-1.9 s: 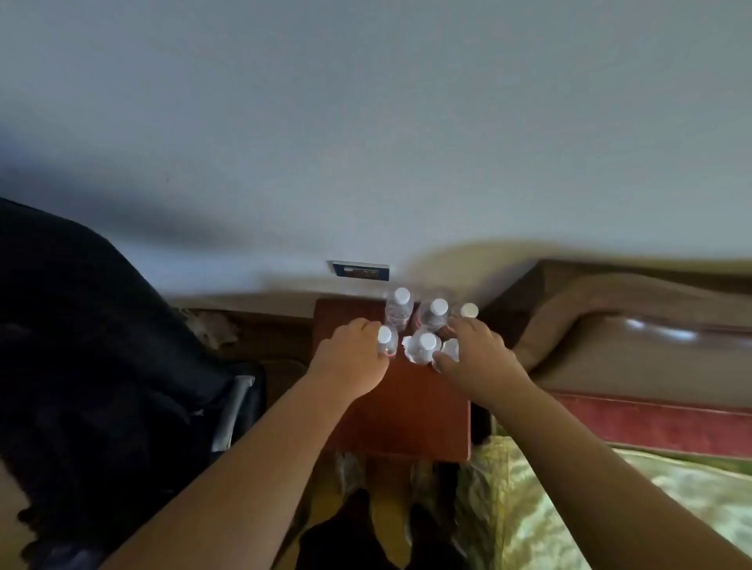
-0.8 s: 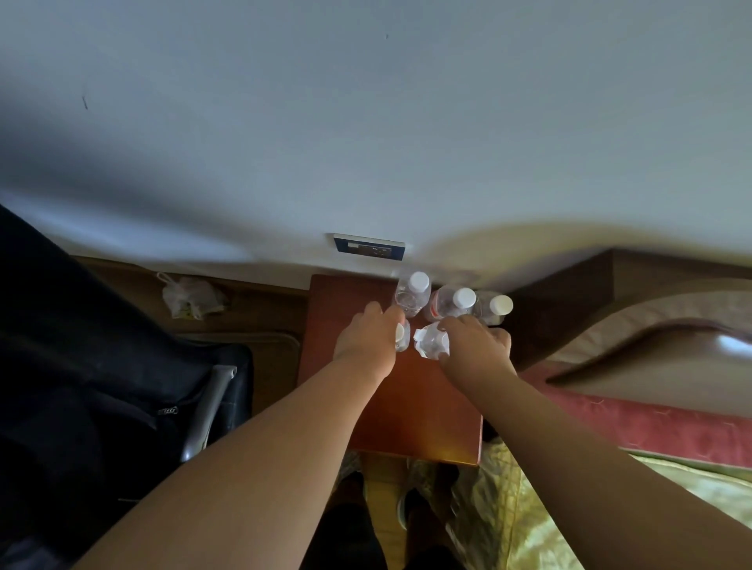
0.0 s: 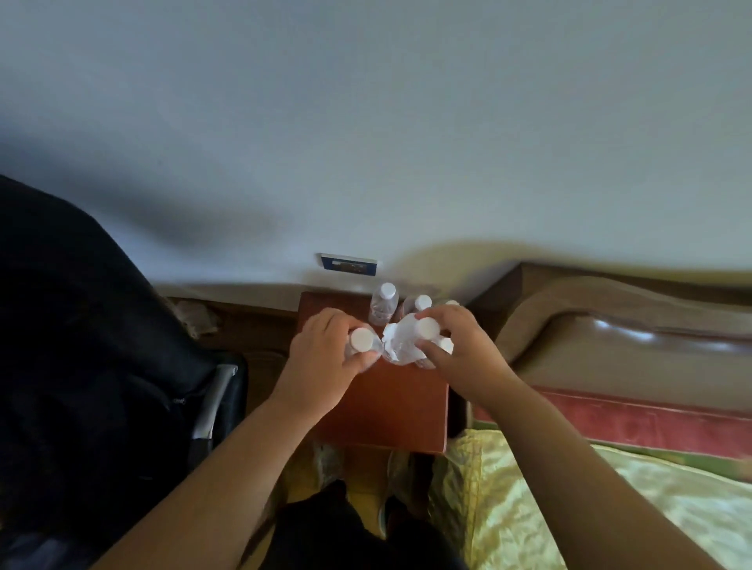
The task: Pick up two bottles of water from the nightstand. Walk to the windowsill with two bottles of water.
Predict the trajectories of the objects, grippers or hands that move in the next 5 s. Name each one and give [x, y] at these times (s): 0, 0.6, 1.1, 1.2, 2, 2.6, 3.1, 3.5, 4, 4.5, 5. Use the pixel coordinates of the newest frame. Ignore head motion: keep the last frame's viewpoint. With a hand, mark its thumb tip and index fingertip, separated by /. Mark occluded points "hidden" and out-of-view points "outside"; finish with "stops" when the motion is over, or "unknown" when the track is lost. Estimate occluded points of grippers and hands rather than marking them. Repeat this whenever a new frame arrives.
water bottle with red and white label: [365, 347] [482, 519] hidden hidden hidden hidden hidden hidden [291, 389] hidden hidden
water bottle with torn white label: [409, 340] [678, 476] hidden hidden hidden hidden hidden hidden hidden hidden hidden
left hand: [374, 351]/[359, 328] [488, 317]/[528, 191] unknown
right hand: [419, 342]/[418, 317] outside unknown

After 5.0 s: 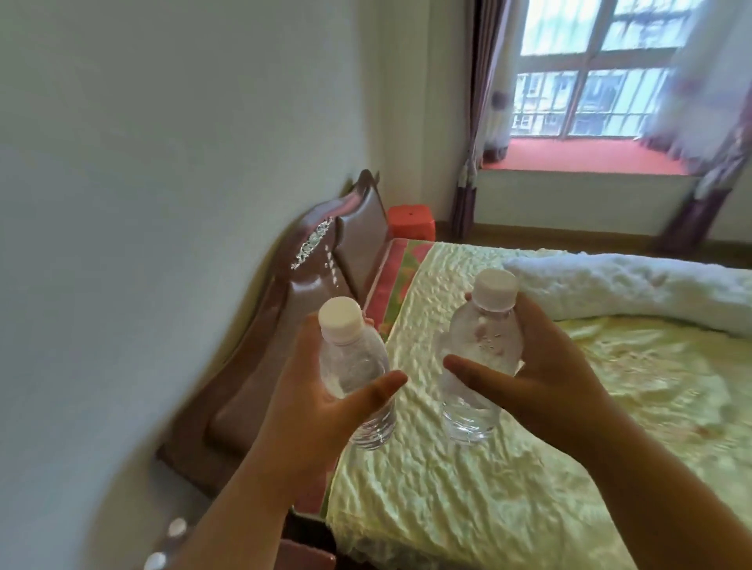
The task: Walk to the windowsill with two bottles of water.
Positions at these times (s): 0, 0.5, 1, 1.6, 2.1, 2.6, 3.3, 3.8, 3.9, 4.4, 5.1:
water bottle with red and white label: [357, 375] [610, 338] [700, 386] outside outside hidden hidden hidden hidden hidden hidden
water bottle with torn white label: [481, 358] outside outside outside hidden hidden hidden hidden hidden hidden hidden
left hand: [399, 381]/[361, 324] [647, 376]/[642, 300] [720, 435]/outside outside unknown
right hand: [448, 369]/[472, 298] [718, 374]/outside outside outside unknown

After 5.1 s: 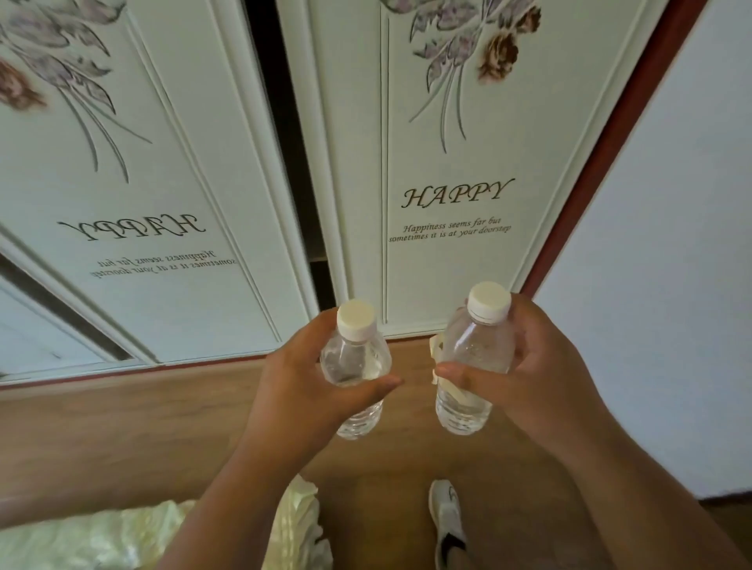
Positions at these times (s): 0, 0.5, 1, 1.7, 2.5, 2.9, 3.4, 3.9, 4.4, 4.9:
water bottle with red and white label: [356, 370] [346, 225] [291, 199] [132, 189] [51, 197] outside outside outside outside outside
water bottle with torn white label: [474, 360] [419, 204] [355, 167] [189, 159] [86, 163] outside outside outside outside outside
left hand: [402, 389]/[362, 312] [382, 222]/[336, 195] [320, 196]/[283, 179] [165, 179]/[116, 171] [80, 182]/[24, 190] outside outside outside outside outside
right hand: [440, 374]/[473, 301] [401, 216]/[407, 169] [341, 180]/[344, 143] [182, 172]/[173, 148] [87, 170]/[52, 159] outside outside outside outside outside

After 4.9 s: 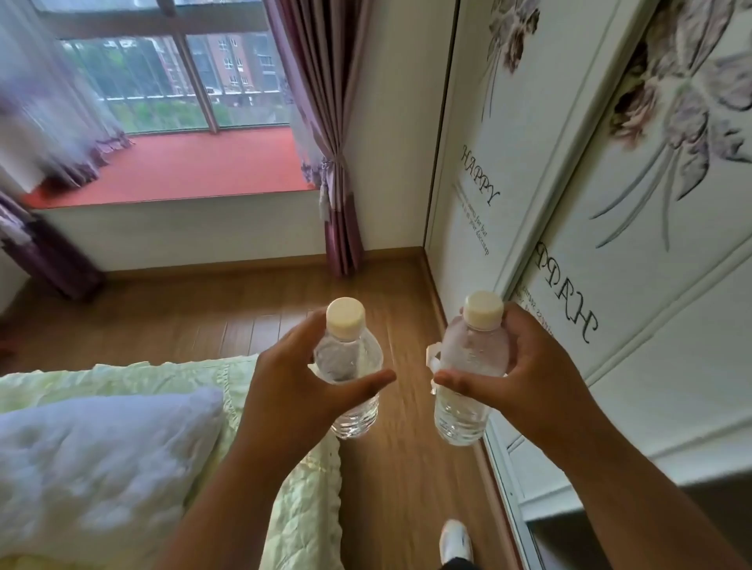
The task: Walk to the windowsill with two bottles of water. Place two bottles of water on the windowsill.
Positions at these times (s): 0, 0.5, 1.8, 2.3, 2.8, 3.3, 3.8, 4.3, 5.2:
water bottle with red and white label: [349, 369] [361, 230] [326, 116] [277, 98] [242, 92] [179, 85] [165, 80] [168, 58] [204, 52]
water bottle with torn white label: [470, 369] [444, 216] [372, 110] [317, 94] [274, 82] [214, 75] [197, 75] [195, 54] [225, 51]
left hand: [394, 384]/[357, 315] [396, 234]/[358, 197] [342, 113]/[328, 102] [293, 95]/[272, 87] [256, 87]/[234, 85] [195, 83]/[177, 76] [180, 81]/[166, 73] [182, 61]/[169, 52] [210, 53]/[211, 46]
right hand: [443, 383]/[465, 316] [426, 225]/[436, 187] [358, 115]/[372, 98] [308, 100]/[310, 85] [267, 88]/[264, 74] [206, 82]/[206, 67] [189, 80]/[192, 68] [187, 57]/[191, 48] [216, 52]/[230, 45]

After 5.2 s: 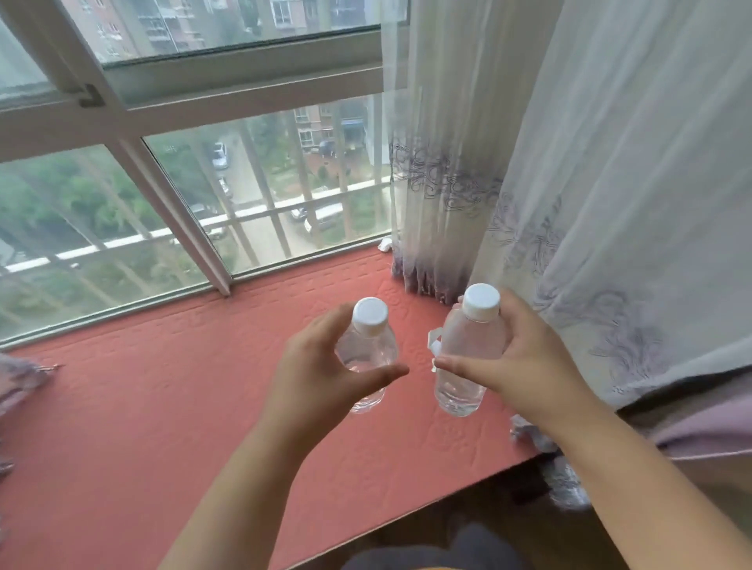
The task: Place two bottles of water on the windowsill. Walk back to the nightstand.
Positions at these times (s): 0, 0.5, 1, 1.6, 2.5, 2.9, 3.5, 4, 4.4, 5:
water bottle with red and white label: [368, 355] [386, 335] [418, 318] [414, 310] [425, 306] [422, 312] [421, 310] [420, 316] stops
water bottle with torn white label: [469, 350] [475, 322] [467, 301] [451, 310] [444, 307] [440, 304] [441, 307] stops
left hand: [409, 373]/[378, 314] [419, 349]/[394, 297] [442, 327]/[419, 299] [426, 317]/[413, 292] [431, 312]/[428, 303] [428, 316]/[417, 297] [427, 315]/[418, 296] [417, 305]/[409, 283] [406, 252]/[392, 232] [404, 250]/[393, 215]
right hand: [434, 364]/[461, 307] [449, 332]/[468, 284] [457, 315]/[457, 275] [449, 320]/[450, 293] [437, 312]/[442, 293] [431, 305]/[438, 289] [433, 308]/[440, 291] [433, 289]/[451, 276] [433, 255]/[446, 230] [489, 246]/[545, 182]

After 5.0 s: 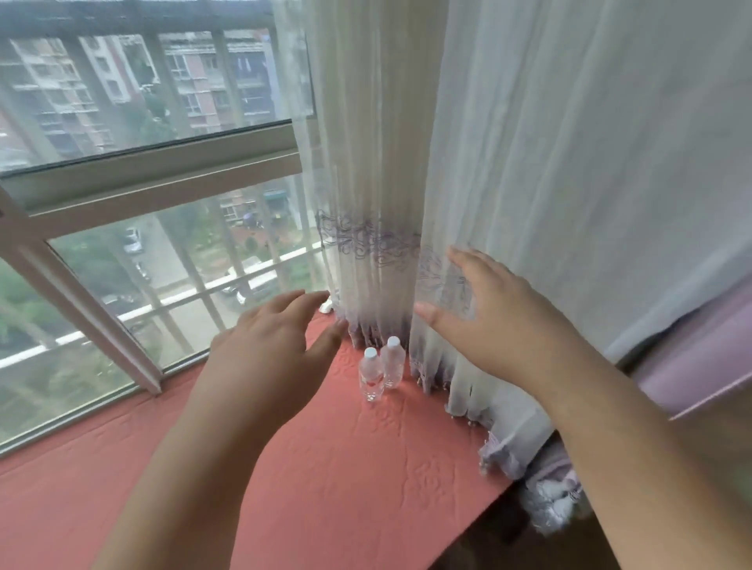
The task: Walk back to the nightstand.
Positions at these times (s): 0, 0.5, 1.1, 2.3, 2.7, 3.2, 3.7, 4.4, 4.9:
left hand: [345, 315]/[329, 284] [718, 467]/[685, 388] outside outside outside unknown
right hand: [417, 299]/[449, 238] outside unknown

